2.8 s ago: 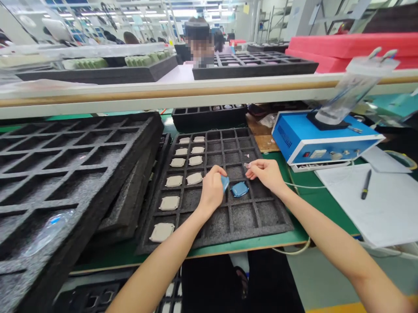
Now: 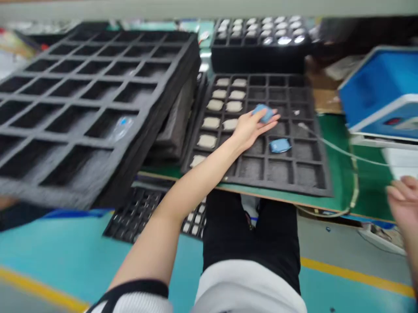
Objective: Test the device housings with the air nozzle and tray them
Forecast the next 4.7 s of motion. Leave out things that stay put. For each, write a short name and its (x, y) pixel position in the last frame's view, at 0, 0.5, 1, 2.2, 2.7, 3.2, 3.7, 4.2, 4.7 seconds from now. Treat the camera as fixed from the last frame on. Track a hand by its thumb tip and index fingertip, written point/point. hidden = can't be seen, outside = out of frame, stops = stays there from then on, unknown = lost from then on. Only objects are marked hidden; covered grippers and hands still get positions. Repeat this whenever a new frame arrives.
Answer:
blue device housing: (263, 113) (257, 111) (268, 114) (289, 124) stops
left hand: (267, 107)/(273, 108) (246, 116)/(258, 132) (264, 97)/(276, 116) (294, 126)/(297, 118) (294, 125)/(296, 117) (297, 125)/(296, 117) (297, 125)/(296, 117) (295, 125)/(295, 118) (294, 127)/(295, 118)

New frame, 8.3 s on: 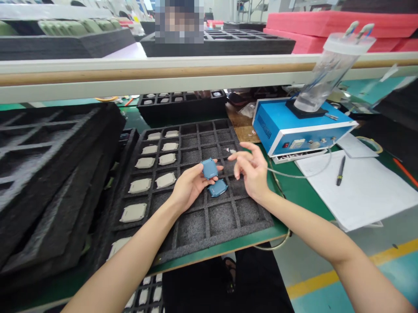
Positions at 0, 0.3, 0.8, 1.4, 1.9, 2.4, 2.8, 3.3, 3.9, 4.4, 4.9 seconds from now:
blue device housing: (209, 169) (208, 170) (214, 174) (202, 161) (206, 155) stops
blue device housing: (217, 188) (217, 188) (217, 188) (217, 188) (222, 187) (210, 166) (214, 170) (213, 171) (211, 171) (212, 170) (209, 163)
air nozzle with thin hose: (233, 152) (231, 157) (224, 173) (227, 164) (229, 160) (225, 162) (224, 169) (224, 170) (221, 172) (222, 170) (224, 162)
left hand: (207, 165)/(217, 163) (210, 167)/(212, 168) (217, 174)/(218, 168) (203, 157)/(199, 152) (222, 188)/(221, 187) (214, 162)/(214, 171) (215, 165)/(218, 167) (214, 166)/(218, 169) (213, 165)/(216, 171) (212, 162)/(216, 168) (213, 167)/(217, 161)
right hand: (236, 159)/(237, 151) (220, 166)/(219, 168) (222, 176)/(221, 177) (229, 164)/(227, 166) (232, 161)/(230, 163) (230, 163)/(228, 167) (227, 169)/(229, 175) (226, 171)/(228, 177) (218, 172)/(221, 174) (223, 164)/(229, 173) (293, 176)/(294, 178)

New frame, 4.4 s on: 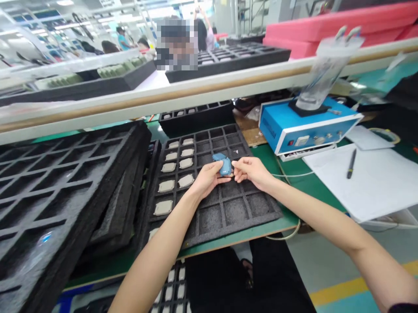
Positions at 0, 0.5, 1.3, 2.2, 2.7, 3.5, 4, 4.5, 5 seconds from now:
left hand: (225, 160)/(229, 165) (226, 163)/(229, 159) (227, 160)/(231, 155) stops
right hand: (234, 160)/(240, 168) (301, 168)/(302, 170) (253, 161)/(248, 163) stops

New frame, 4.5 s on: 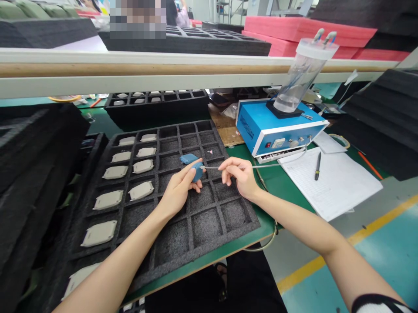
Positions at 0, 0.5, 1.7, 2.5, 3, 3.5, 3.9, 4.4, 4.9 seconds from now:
blue device housing: (197, 171) (196, 171) (197, 171) (191, 168) outside hidden hidden hidden hidden
air nozzle with thin hose: (204, 168) (204, 168) (204, 167) (221, 145) (215, 152) (215, 153) (216, 153) (210, 162) (204, 156)
left hand: (198, 168)/(203, 159) (199, 168)/(203, 159) (199, 168)/(204, 160) (194, 163)/(198, 164) outside (263, 25)/(258, 32) (246, 40)/(244, 49) (216, 112)/(215, 120) (192, 133)/(193, 131)
right hand: (226, 168)/(220, 171) (226, 168)/(220, 170) (226, 168)/(220, 170) (239, 156)/(234, 154) (231, 155)/(225, 158) (229, 157)/(223, 159) (230, 158)/(225, 159) (222, 165)/(215, 160) (210, 153)/(211, 152)

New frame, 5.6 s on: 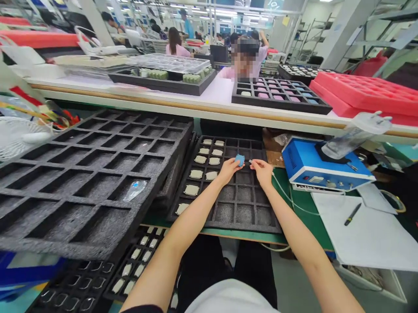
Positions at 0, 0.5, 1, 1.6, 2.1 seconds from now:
right hand: (252, 160)/(251, 161) (249, 162)/(250, 163) (249, 164)/(250, 164) stops

